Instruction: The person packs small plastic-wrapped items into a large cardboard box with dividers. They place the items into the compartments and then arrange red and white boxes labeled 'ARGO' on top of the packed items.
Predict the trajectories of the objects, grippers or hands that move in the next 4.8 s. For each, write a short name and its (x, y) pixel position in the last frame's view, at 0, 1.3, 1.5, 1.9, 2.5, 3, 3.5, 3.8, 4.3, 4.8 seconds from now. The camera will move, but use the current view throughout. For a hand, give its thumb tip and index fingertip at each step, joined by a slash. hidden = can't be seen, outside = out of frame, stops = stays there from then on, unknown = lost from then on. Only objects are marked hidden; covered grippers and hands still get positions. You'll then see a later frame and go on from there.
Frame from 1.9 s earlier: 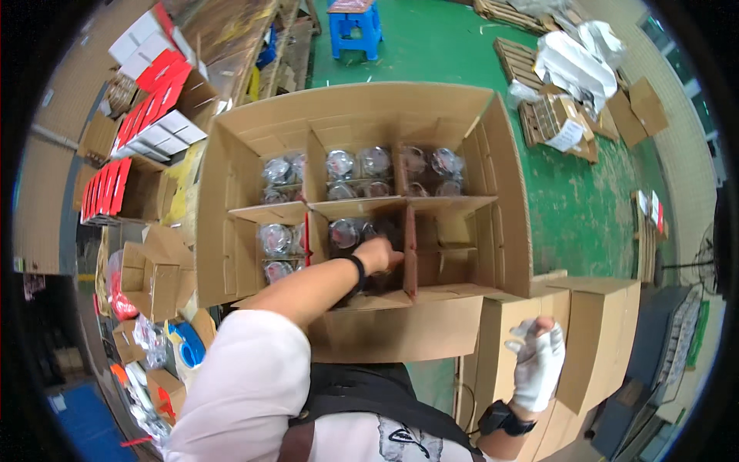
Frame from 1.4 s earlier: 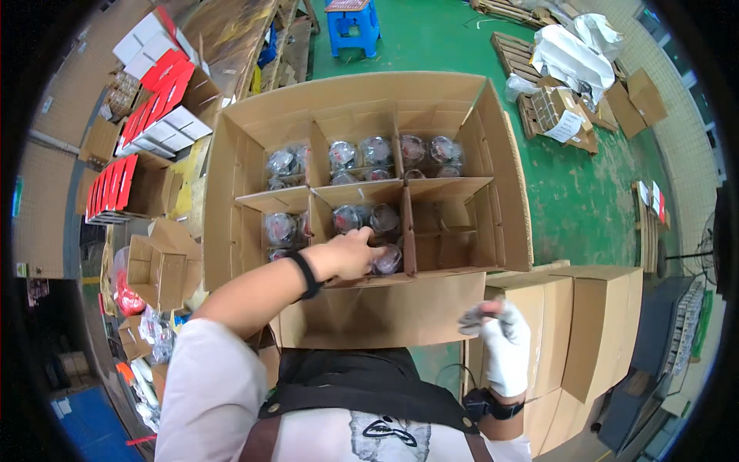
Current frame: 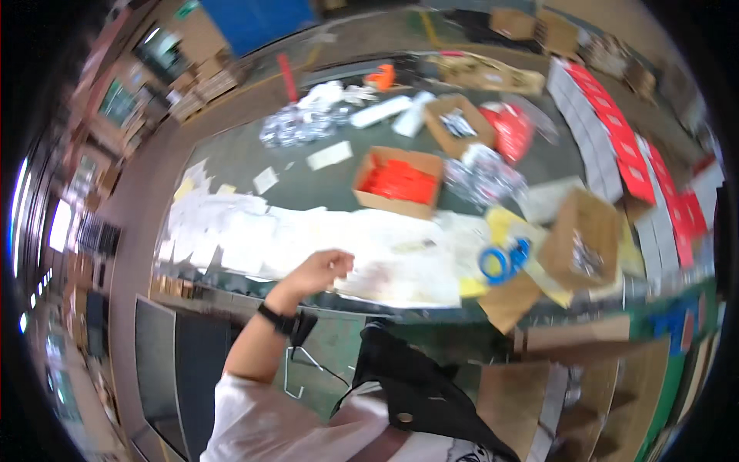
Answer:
plastic-wrapped metal wheels with red centers: hidden (308, 155) (307, 161) (323, 142) (310, 169) (419, 352) outside outside outside (536, 460)
plastic-wrapped metal wheels with red centers: hidden (282, 165) (297, 160) (292, 159) (299, 175) (324, 198) (518, 369) (565, 395) (580, 433) outside
left hand: (347, 264)/(349, 261) (289, 170)/(282, 158) (302, 164)/(294, 149) (300, 158)/(292, 150) (295, 192)/(294, 183) (312, 208)/(321, 195) (502, 380)/(516, 361) (551, 406)/(559, 390) (565, 443)/(568, 433) outside
right hand: (568, 408)/(566, 404) (313, 157)/(320, 146) (311, 173)/(318, 154) (335, 147)/(336, 140) (325, 174)/(322, 180) (395, 398)/(425, 370) outside outside outside (544, 455)/(542, 453)

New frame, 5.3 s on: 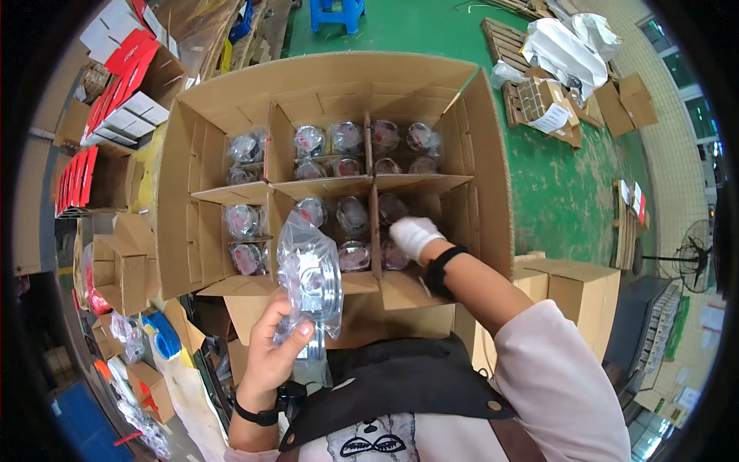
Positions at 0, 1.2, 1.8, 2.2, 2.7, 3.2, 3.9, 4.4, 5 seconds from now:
plastic-wrapped metal wheels with red centers: (309, 283) (425, 227) (426, 227) (427, 226) (422, 233) stops
small open brown cardboard box: (122, 268) (122, 268) (122, 268) (122, 268) (122, 268) (122, 271) (136, 265) (137, 263) (130, 262)
left hand: (311, 325)/(306, 319) (418, 259)/(416, 223) (428, 213)/(410, 211) (430, 238)/(422, 231) (286, 371)/(281, 347) (111, 295)/(108, 295) (124, 277)/(121, 272) (149, 290)/(144, 276) (135, 282)/(132, 269)
right hand: (404, 243)/(405, 241) (512, 336)/(512, 324) (503, 339)/(504, 327) (476, 344)/(471, 334) (410, 285)/(403, 283) (393, 327)/(392, 322) (134, 251)/(136, 246) (141, 249)/(144, 243) (125, 245)/(126, 245)

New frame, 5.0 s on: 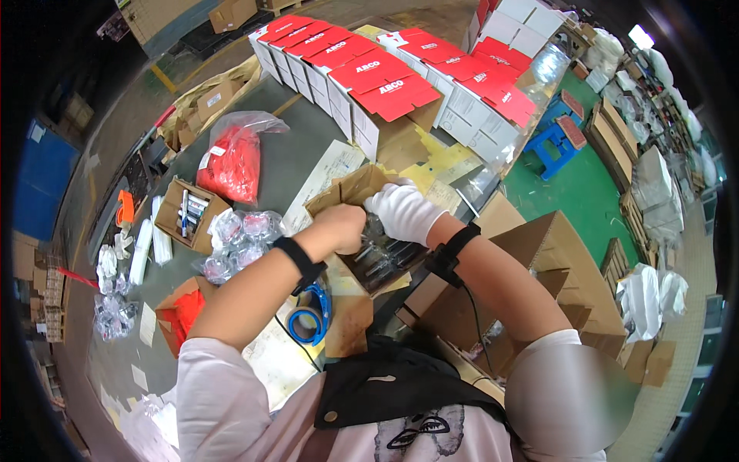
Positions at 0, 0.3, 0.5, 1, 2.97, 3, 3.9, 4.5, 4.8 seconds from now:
handful of bagged metal sleeves: (360, 231) (315, 212) (297, 230) (298, 238) (490, 300) (505, 303) (506, 268) (506, 243) (497, 246)
handful of bagged metal sleeves: hidden hidden (372, 243) (367, 215) (612, 314) (619, 314) (530, 294) (546, 304) (547, 300)
left hand: (350, 250)/(351, 231) (335, 233)/(326, 213) (315, 228)/(313, 216) (304, 225)/(315, 206) (497, 302)/(500, 276) (512, 302)/(512, 277) (510, 274)/(506, 260) (512, 257)/(505, 250) (497, 252)/(490, 244)
right hand: (381, 211)/(376, 209) (389, 197)/(388, 196) (378, 221)/(380, 217) (375, 217)/(377, 213) (606, 317)/(604, 295) (617, 317)/(616, 297) (529, 290)/(529, 294) (545, 306)/(544, 308) (546, 303)/(544, 306)

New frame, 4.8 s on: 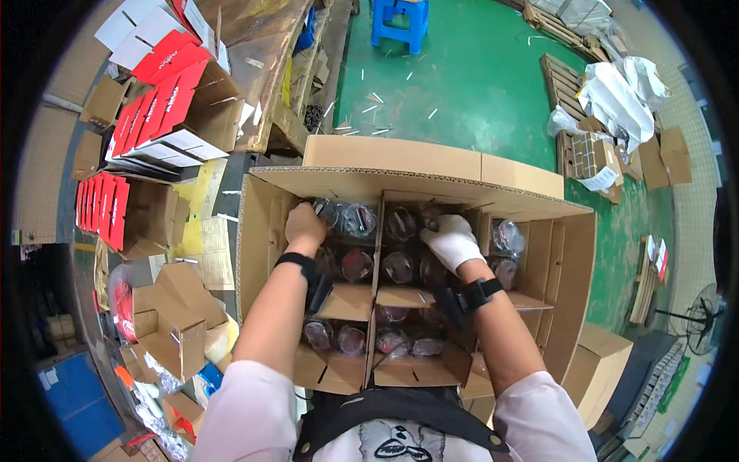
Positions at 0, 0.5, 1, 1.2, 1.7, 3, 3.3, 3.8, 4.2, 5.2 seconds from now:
handful of bagged metal sleeves: (320, 211) (327, 242) (357, 260) (332, 256) (323, 259) hidden hidden hidden hidden hidden
handful of bagged metal sleeves: (431, 224) (400, 260) (437, 258) (439, 264) (419, 248) stops
handful of bagged metal sleeves: hidden hidden hidden hidden hidden hidden (199, 337) (199, 337) (196, 337) (233, 389)
left hand: (322, 218)/(312, 215) (342, 231)/(338, 232) (361, 271)/(355, 257) (344, 249)/(330, 258) (312, 269)/(313, 266) (204, 377)/(194, 369) (191, 372)/(183, 367) (189, 374)/(181, 367) (190, 373)/(182, 367) (215, 424)/(203, 373)
right hand: (428, 231)/(436, 232) (399, 267)/(408, 258) (440, 265)/(443, 268) (445, 256)/(446, 256) (455, 257)/(464, 250) (177, 334)/(184, 327) (190, 323)/(188, 314) (170, 302)/(165, 299) (184, 327)/(182, 325) (227, 419)/(217, 381)

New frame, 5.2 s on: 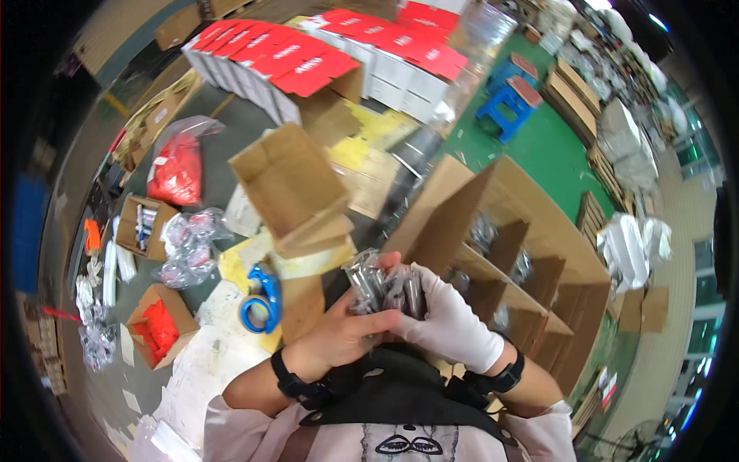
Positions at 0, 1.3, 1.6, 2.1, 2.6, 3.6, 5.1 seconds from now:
handful of bagged metal sleeves: (405, 291) (573, 289) (529, 277) (542, 287) (537, 291) (531, 317) hidden
small bunch of bagged metal sleeves: (366, 281) (486, 309) (467, 312) (451, 294) (451, 296) (450, 295) (321, 236)
left hand: (397, 318)/(395, 257) (497, 317)/(495, 303) (480, 313)/(474, 306) (460, 291)/(456, 287) (457, 292)/(455, 289) (457, 292)/(456, 287) (315, 233)/(313, 213)
right hand: (393, 322)/(394, 275) (573, 296)/(574, 289) (528, 271)/(529, 272) (538, 287)/(538, 286) (543, 288)/(542, 291) (537, 325)/(534, 319) (542, 281)/(542, 286)

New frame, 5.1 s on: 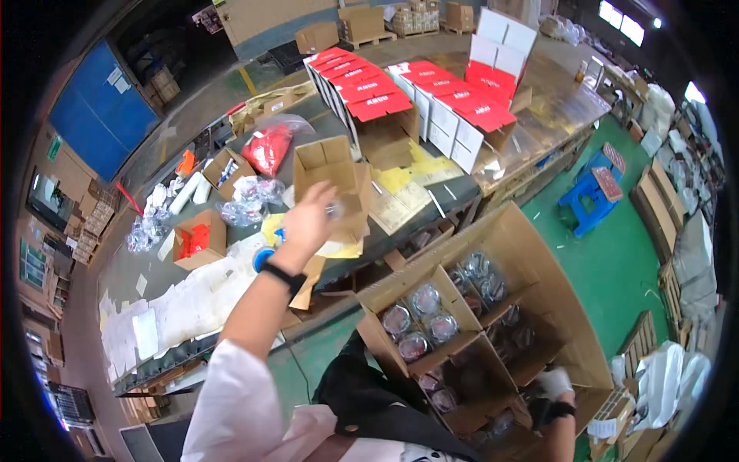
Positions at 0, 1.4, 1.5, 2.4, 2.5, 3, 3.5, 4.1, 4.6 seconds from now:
small open brown cardboard box: (330, 185) (287, 269) (310, 284) (283, 283) (289, 255) (294, 229) (302, 227) (285, 261) (256, 229)
small bunch of bagged metal sleeves: (333, 210) (162, 241) (168, 242) (174, 260) (166, 263) (191, 255) (169, 252) (198, 274) (136, 237)
left hand: (329, 206)/(334, 192) (163, 247)/(181, 226) (175, 248)/(189, 224) (175, 257)/(187, 255) (167, 263)/(183, 257) (192, 264)/(197, 260) (171, 253)/(180, 253) (199, 282)/(199, 265) (142, 224)/(146, 226)
right hand: (541, 370)/(540, 376) (219, 196)/(235, 207) (226, 203)/(241, 211) (223, 206)/(223, 203) (230, 179)/(233, 181) (210, 257)/(207, 246) (243, 184)/(246, 186) (217, 263)/(218, 256) (216, 172)/(218, 162)

